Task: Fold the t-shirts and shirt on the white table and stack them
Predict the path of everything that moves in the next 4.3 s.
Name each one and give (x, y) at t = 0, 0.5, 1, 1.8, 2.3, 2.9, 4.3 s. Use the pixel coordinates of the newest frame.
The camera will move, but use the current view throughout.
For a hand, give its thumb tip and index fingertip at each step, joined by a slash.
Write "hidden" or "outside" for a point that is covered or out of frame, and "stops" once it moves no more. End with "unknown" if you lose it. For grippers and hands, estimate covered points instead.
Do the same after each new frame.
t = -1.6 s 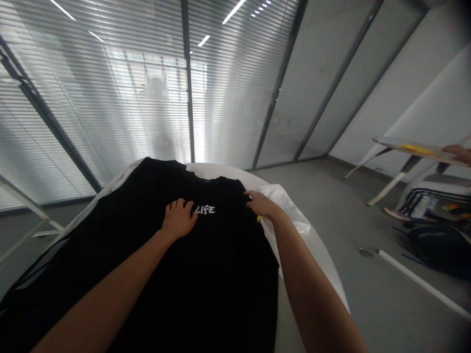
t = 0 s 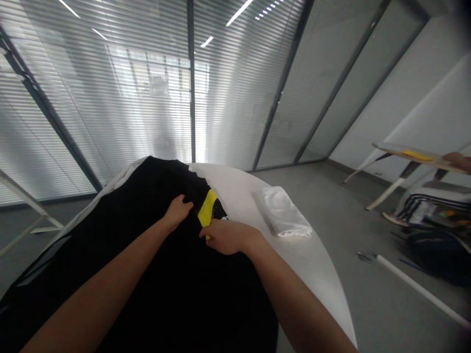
black t-shirt with yellow and white print: (206, 258) (206, 258) (199, 265) (187, 260) (184, 260) (186, 261) (188, 265)
left hand: (193, 204)/(195, 201) (190, 196)/(191, 198) (183, 189)/(184, 189) unknown
right hand: (208, 241)/(200, 241) (201, 239)/(196, 234) (178, 250)/(170, 238) (181, 245)/(170, 243) (187, 246)/(179, 248) (209, 217)/(207, 209) (205, 219)/(201, 211)

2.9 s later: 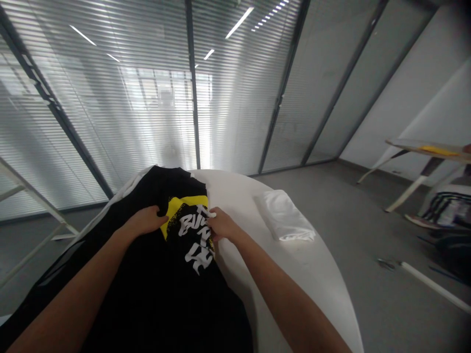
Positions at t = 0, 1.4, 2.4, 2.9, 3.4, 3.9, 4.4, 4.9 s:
black t-shirt with yellow and white print: (188, 265) (190, 269) (210, 261) (214, 260) (215, 258) (216, 253) (212, 248) (211, 254)
left hand: (168, 217)/(161, 217) (167, 219)/(159, 223) (192, 230)/(194, 214) (183, 234)/(192, 227) (183, 228)/(189, 220) (185, 225)/(188, 218) (187, 227)/(193, 217) (191, 238)/(198, 232)

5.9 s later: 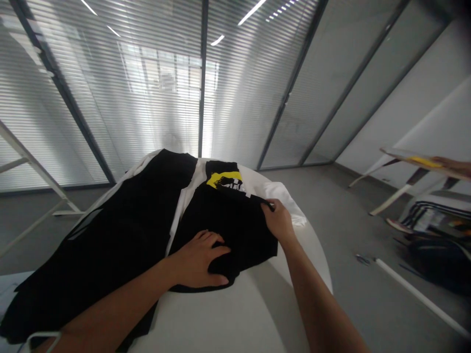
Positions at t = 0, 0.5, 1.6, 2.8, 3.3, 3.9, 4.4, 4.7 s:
black t-shirt with yellow and white print: (224, 222) (225, 222) (219, 223) (220, 228) (216, 228) (213, 232) (209, 230) (213, 225)
left hand: (225, 286)/(233, 253) (224, 277)/(230, 273) (236, 293)/(240, 272) (224, 250)/(223, 211) (222, 278)/(238, 277) (200, 233)/(206, 244) (205, 197)/(203, 202) (208, 195)/(205, 201)
right hand: (263, 203)/(264, 201) (256, 214)/(257, 202) (252, 207)/(252, 196) (233, 221)/(232, 219) (230, 233)/(220, 225) (220, 236)/(213, 230) (217, 238)/(210, 234) (204, 250)/(198, 241)

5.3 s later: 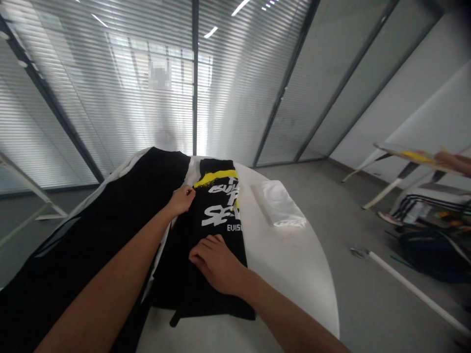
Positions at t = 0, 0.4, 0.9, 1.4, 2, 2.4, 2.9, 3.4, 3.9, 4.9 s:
black t-shirt with yellow and white print: (206, 231) (206, 231) (206, 232) (206, 231) (205, 232) (205, 233) (205, 234) (207, 252) (208, 252) (210, 259)
left hand: (196, 192)/(196, 195) (192, 191)/(192, 193) (200, 198)/(191, 207) (194, 199)/(190, 203) (191, 198)/(187, 202) (196, 214)/(185, 206) (193, 220)/(182, 225) (199, 218)/(182, 231) (195, 199)/(190, 201) (188, 196)/(184, 197)
right hand: (195, 259)/(193, 262) (183, 272)/(179, 273) (194, 281)/(199, 270) (184, 301)/(194, 283) (179, 294)/(184, 292) (192, 272)/(197, 276) (231, 238)/(234, 230) (238, 243)/(234, 243) (236, 235)/(227, 224) (232, 228)/(235, 223)

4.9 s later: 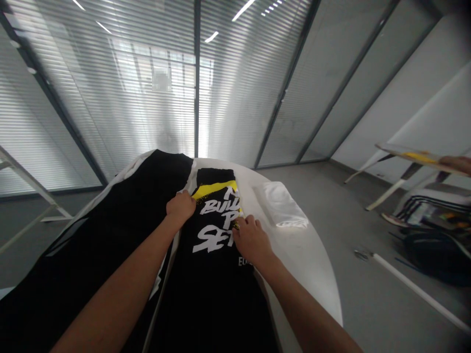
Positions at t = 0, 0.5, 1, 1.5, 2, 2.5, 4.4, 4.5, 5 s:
black t-shirt with yellow and white print: (213, 259) (213, 260) (213, 261) (214, 269) (214, 270) (214, 271) (213, 264) stops
left hand: (192, 198)/(187, 198) (196, 205)/(188, 208) (196, 201)/(194, 192) (198, 210)/(198, 207) (198, 203)/(196, 191) (201, 205)/(201, 192) (200, 192)/(200, 192) (200, 193)/(199, 189) (198, 193)/(194, 181)
right hand: (235, 229)/(238, 223) (239, 228)/(242, 228) (240, 226)/(242, 223) (245, 236)/(244, 239) (241, 227)/(240, 221) (239, 235)/(239, 232) (234, 194)/(232, 197) (233, 194)/(232, 194) (236, 184)/(241, 171)

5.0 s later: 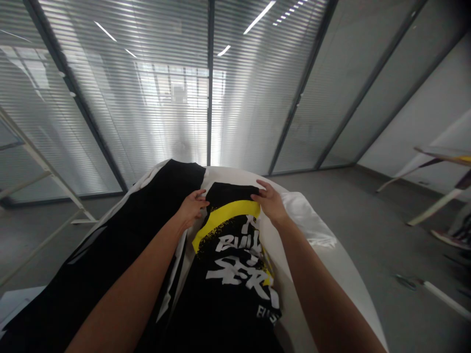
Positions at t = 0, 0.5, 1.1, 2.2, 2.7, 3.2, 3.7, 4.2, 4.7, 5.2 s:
left hand: (211, 204)/(207, 191) (209, 198)/(205, 187) (211, 206)/(213, 189) (213, 205)/(212, 195) (204, 208)/(212, 206) (204, 208)/(209, 202) (209, 206)/(210, 201) (208, 204)/(202, 203) (210, 205)/(208, 204) (210, 199)/(209, 199)
right hand: (251, 195)/(256, 181) (252, 196)/(258, 176) (253, 204)/(252, 191) (256, 207)/(253, 194) (254, 210)/(249, 211) (242, 210)/(248, 207) (245, 208)/(247, 200) (250, 206)/(252, 196) (231, 210)/(236, 199) (243, 208)/(252, 196)

